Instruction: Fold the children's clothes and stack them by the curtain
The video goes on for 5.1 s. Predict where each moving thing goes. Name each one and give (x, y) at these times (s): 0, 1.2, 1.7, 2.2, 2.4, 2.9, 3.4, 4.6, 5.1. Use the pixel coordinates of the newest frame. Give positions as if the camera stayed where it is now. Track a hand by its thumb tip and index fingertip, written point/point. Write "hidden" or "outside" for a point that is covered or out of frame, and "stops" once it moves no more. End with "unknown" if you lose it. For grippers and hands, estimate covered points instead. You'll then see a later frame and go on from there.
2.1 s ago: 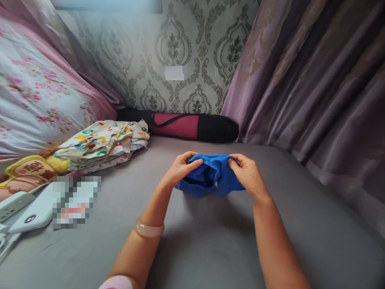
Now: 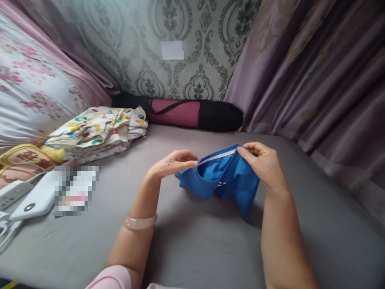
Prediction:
blue Pepsi T-shirt: (221, 178) (220, 180) (239, 180) (239, 155) (213, 155) (225, 157) (220, 146) (224, 127) (232, 171)
left hand: (199, 164)/(199, 163) (187, 134)/(189, 137) (184, 111)/(176, 113) (175, 21)/(173, 59) (188, 54)/(178, 70) (173, 60)/(172, 78) (189, 66)/(185, 80) (187, 55)/(185, 48) unknown
right hand: (238, 147)/(240, 150) (245, 154)/(247, 150) unknown

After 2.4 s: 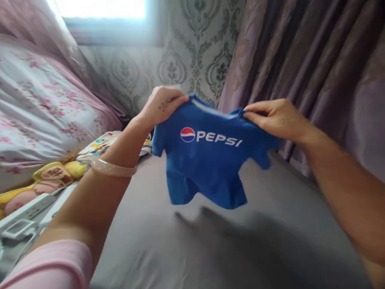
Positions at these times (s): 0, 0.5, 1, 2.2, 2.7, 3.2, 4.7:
blue Pepsi T-shirt: (209, 153) (216, 152) (213, 148) (215, 137) (218, 150) (209, 212) (203, 201)
left hand: (194, 102)/(188, 107) (187, 104)/(183, 111) (193, 105)/(190, 110) (191, 99)/(189, 94) unknown
right hand: (252, 105)/(248, 102) (247, 124)/(248, 124) (240, 119)/(237, 121) (249, 105)/(248, 101) (298, 98)/(278, 87) (222, 157)/(222, 158) (226, 153)/(227, 165)

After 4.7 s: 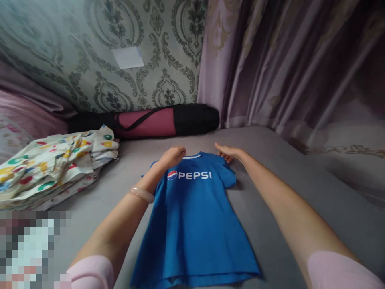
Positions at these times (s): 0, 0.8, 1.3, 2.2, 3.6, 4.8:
blue Pepsi T-shirt: (194, 210) (198, 212) (201, 211) (203, 211) (196, 209) (191, 211)
left hand: (185, 154)/(186, 154) (209, 162)/(208, 156) (212, 164)/(209, 156) (210, 163)/(208, 157) (139, 176)/(138, 174) (144, 177)/(143, 170)
right hand: (214, 143)/(218, 158) (230, 154)/(232, 155) (233, 155)/(230, 154) (223, 159)/(221, 157) (198, 163)/(203, 154) (165, 165)/(166, 158)

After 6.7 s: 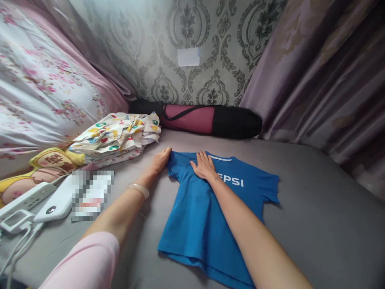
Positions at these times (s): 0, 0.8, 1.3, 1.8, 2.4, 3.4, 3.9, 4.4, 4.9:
left hand: (169, 155)/(172, 153) (170, 160)/(169, 164) (167, 158)/(168, 158) (196, 152)/(197, 152) (195, 163)/(193, 155) (166, 254)/(166, 224) (164, 243)/(170, 224) (151, 246)/(165, 230) (151, 251)/(163, 238)
right hand: (192, 162)/(198, 153) (169, 179)/(174, 176) (173, 180)/(171, 181) (238, 161)/(238, 160) (234, 169)/(239, 161) (276, 277)/(274, 263) (271, 273)/(272, 256) (289, 284)/(275, 264) outside

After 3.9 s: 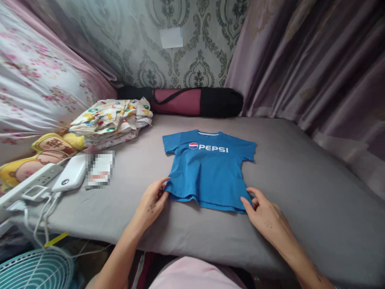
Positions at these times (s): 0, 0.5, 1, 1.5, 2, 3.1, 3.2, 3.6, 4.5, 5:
left hand: (167, 191)/(170, 181) (157, 193)/(167, 184) (158, 196)/(166, 190) (161, 167)/(161, 170) (168, 148)/(172, 149) (192, 172)/(192, 157) (186, 182)/(187, 163) (173, 193)/(178, 172) (220, 157)/(223, 155) (226, 143)/(224, 138)
right hand: (244, 199)/(247, 192) (255, 201)/(248, 195) (254, 208)/(253, 210) (247, 195)/(254, 204) (173, 169)/(176, 156) (219, 172)/(217, 159) (222, 184)/(218, 168) (231, 206)/(222, 187) (253, 181)/(248, 187) (253, 190)/(245, 184)

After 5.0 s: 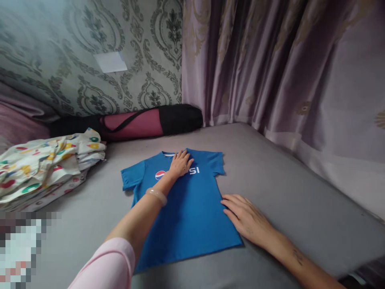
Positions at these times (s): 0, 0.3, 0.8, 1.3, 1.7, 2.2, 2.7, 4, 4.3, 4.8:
blue Pepsi T-shirt: (182, 205) (182, 205) (182, 205) (175, 201) (177, 204) (171, 204) (172, 205) (168, 203) stops
left hand: (194, 161)/(192, 155) (194, 158)/(193, 153) (224, 162)/(220, 160) (219, 159)/(220, 158) (202, 147)/(203, 148) (181, 155)/(181, 155) (177, 164)/(175, 152) (209, 228)/(215, 210) (208, 227)/(214, 212) (198, 219)/(204, 210)
right hand: (226, 210)/(219, 205) (227, 210)/(219, 204) (230, 212)/(231, 218) (228, 219)/(230, 225) (219, 220)/(220, 221) (205, 236)/(195, 229) (207, 244)/(193, 246) (195, 149)/(193, 152) (195, 149)/(191, 149) (183, 165)/(181, 156)

